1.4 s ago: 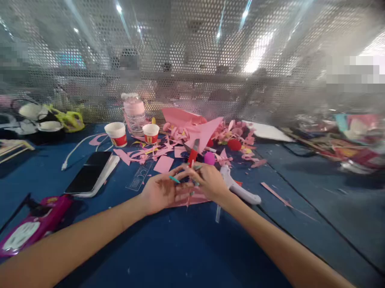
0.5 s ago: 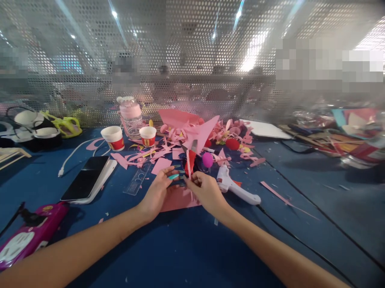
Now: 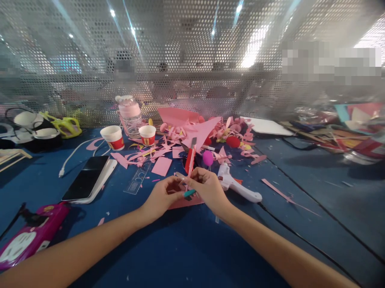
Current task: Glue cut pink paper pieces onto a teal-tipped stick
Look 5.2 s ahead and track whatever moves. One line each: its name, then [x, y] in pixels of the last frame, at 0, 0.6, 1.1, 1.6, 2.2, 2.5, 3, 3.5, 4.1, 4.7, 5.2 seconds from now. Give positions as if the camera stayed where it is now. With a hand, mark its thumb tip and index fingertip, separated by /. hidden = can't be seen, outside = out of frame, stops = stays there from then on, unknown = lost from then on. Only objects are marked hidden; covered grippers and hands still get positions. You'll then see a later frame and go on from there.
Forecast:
thin pink paper stick: [191, 168] [187, 168] [177, 194] [178, 197] [178, 199] [178, 199] [179, 197] [181, 173] [189, 179] [180, 163] [177, 159]
white hot glue gun: [230, 182] [230, 182] [230, 182] [230, 182] [230, 182] [230, 182] [230, 182] [230, 182] [230, 182] [227, 178] [228, 164]
left hand: [190, 192]/[187, 186] [189, 192]/[185, 182] [176, 175]/[177, 171] [178, 178]/[180, 176] [171, 168]/[169, 171] [171, 167]/[171, 169] [170, 168]/[168, 170] [165, 163]/[171, 158] [184, 187]/[183, 175] [179, 180]/[177, 178] [178, 178]/[177, 179]
right hand: [181, 178]/[191, 181] [181, 176]/[187, 183] [170, 198]/[183, 205] [169, 198]/[183, 206] [170, 198]/[177, 209] [170, 197]/[178, 209] [171, 195]/[181, 205] [187, 178]/[192, 182] [195, 173]/[195, 176] [237, 181]/[239, 166] [233, 171]/[236, 168]

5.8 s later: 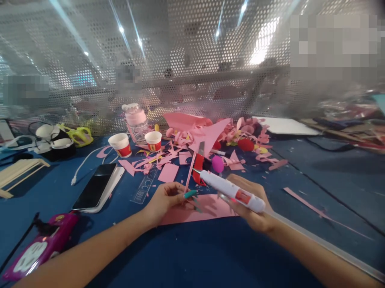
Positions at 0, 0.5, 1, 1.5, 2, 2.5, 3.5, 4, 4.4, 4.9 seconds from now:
right hand: [228, 195]/[227, 200] [227, 200]/[228, 202] [227, 198]/[229, 202] [226, 198]/[233, 205] stops

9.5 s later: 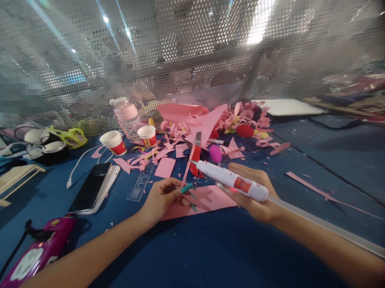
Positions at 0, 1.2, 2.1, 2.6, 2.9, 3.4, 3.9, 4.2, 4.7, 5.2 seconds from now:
white hot glue gun: [231, 180] [233, 180] [227, 183] [224, 184] [223, 189] [218, 191] [221, 196] [226, 181] [222, 182] [221, 181]
right hand: [225, 186]/[234, 191] [227, 185]/[232, 187] [225, 191]/[225, 190] [223, 191]/[223, 188] [224, 197]/[223, 196] [220, 199]/[222, 195] [221, 201]/[219, 196] [225, 187]/[222, 183] [223, 189]/[219, 183] [222, 188]/[216, 179]

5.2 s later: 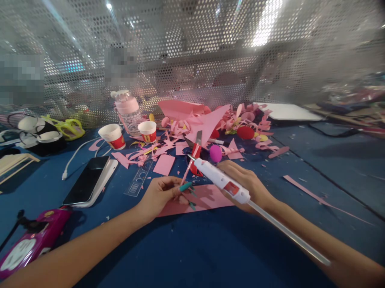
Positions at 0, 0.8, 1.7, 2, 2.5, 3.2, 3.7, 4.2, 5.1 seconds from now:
white hot glue gun: [221, 180] [220, 189] [221, 179] [219, 183] [221, 192] [219, 189] [221, 189] [219, 192] [223, 179]
right hand: [221, 187]/[216, 178] [224, 199]/[215, 189] [220, 185]/[214, 175] [221, 186]/[213, 176] [230, 203]/[212, 188] [219, 193]/[210, 184] [219, 192]/[210, 183] [216, 194]/[208, 185] [220, 182]/[217, 177]

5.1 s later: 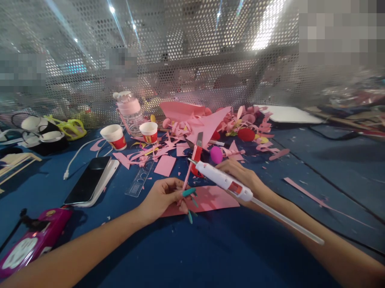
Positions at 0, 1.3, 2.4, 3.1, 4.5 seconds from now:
white hot glue gun: [224, 181] [223, 191] [224, 173] [238, 185] [244, 184]
right hand: [221, 184]/[217, 178] [220, 194]/[213, 188] [224, 176]/[217, 167] [233, 189]/[228, 179] [234, 186]/[234, 181]

